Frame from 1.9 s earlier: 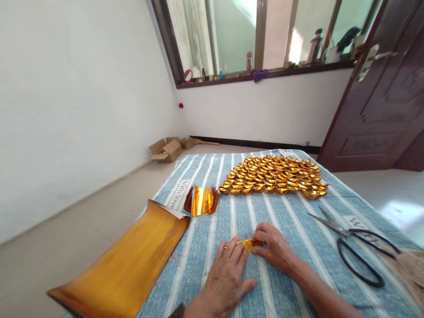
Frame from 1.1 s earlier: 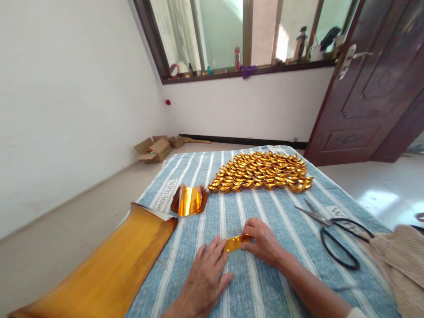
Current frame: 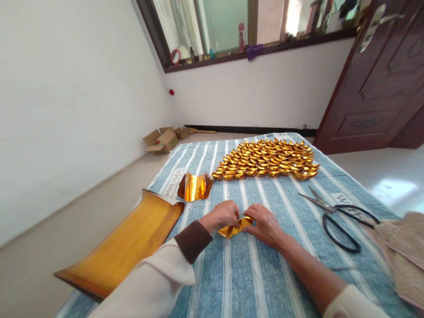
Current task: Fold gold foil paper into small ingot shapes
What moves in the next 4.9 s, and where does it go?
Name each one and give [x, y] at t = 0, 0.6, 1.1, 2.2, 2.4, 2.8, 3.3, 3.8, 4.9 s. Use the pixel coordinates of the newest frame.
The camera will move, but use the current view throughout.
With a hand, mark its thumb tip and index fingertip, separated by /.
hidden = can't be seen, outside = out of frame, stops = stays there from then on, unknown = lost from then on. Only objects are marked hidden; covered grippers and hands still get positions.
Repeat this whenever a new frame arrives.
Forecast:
small gold foil piece: [235, 228] [245, 208] [235, 223] [234, 217] stops
left hand: [236, 227]/[237, 224] [239, 204]/[239, 209] [233, 225]/[238, 225] [234, 228]/[237, 227] [234, 228]/[237, 224] [235, 230]/[237, 222] [228, 228]/[234, 211] [233, 226]/[234, 215] [230, 225]/[235, 217]
right hand: [242, 228]/[245, 221] [250, 211]/[248, 214] [242, 231]/[243, 239] [241, 226]/[240, 231] [240, 226]/[241, 231] [238, 225]/[242, 232] [237, 225]/[242, 231] [237, 224]/[241, 230] [235, 224]/[235, 224]

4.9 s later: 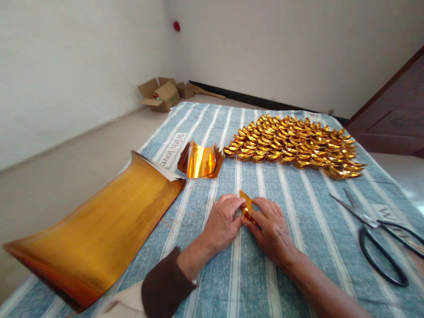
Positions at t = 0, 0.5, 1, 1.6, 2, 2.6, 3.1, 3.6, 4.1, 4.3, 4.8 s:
small gold foil piece: [246, 206] [246, 206] [245, 207] [250, 211] [247, 213] [248, 205] [252, 205] [252, 205] [252, 204] [252, 206] [257, 219]
left hand: [239, 217]/[249, 209] [238, 217]/[249, 206] [237, 201]/[240, 189] [245, 201]/[244, 208] [250, 206]/[249, 212] [248, 204]/[250, 204] [254, 208]/[254, 211] [256, 210]/[254, 214] [254, 207]/[255, 206] [256, 210]/[256, 209] [255, 214]/[261, 216]
right hand: [247, 218]/[246, 217] [244, 218]/[248, 217] [245, 221]/[250, 220] [249, 227]/[245, 226] [249, 231]/[242, 228] [257, 214]/[252, 221] [253, 214]/[256, 223] [251, 216]/[254, 223] [254, 218]/[252, 217] [254, 217]/[254, 220] [263, 212]/[256, 217]

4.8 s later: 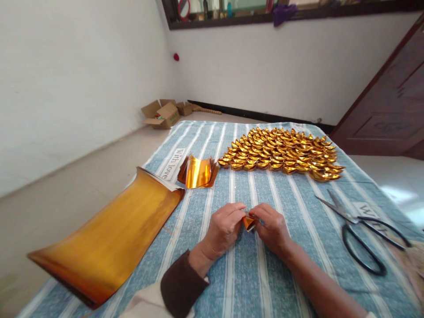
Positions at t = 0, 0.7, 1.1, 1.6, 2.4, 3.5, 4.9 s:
small gold foil piece: [249, 222] [244, 221] [244, 223] [242, 216] [241, 215] [242, 211] [243, 212]
left hand: [246, 217]/[252, 218] [242, 221]/[247, 220] [243, 221]/[246, 222] [243, 223]/[246, 221] [233, 219]/[241, 202] [237, 211]/[241, 210] [244, 214]/[242, 213]
right hand: [254, 215]/[249, 220] [248, 227]/[244, 229] [248, 230]/[243, 229] [245, 223]/[242, 224] [242, 219]/[246, 224] [245, 217]/[246, 222] [248, 214]/[252, 222]

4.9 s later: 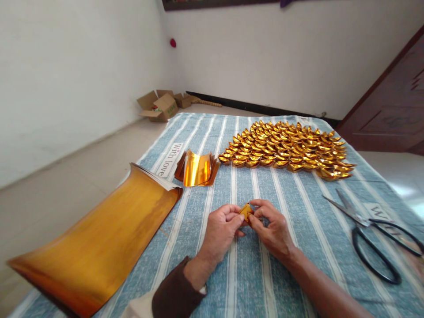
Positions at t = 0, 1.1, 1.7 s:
left hand: [247, 216]/[244, 215] [242, 212]/[239, 210] [243, 209]/[235, 211]
right hand: [251, 216]/[255, 225] [247, 224]/[248, 211] [248, 221]/[246, 209]

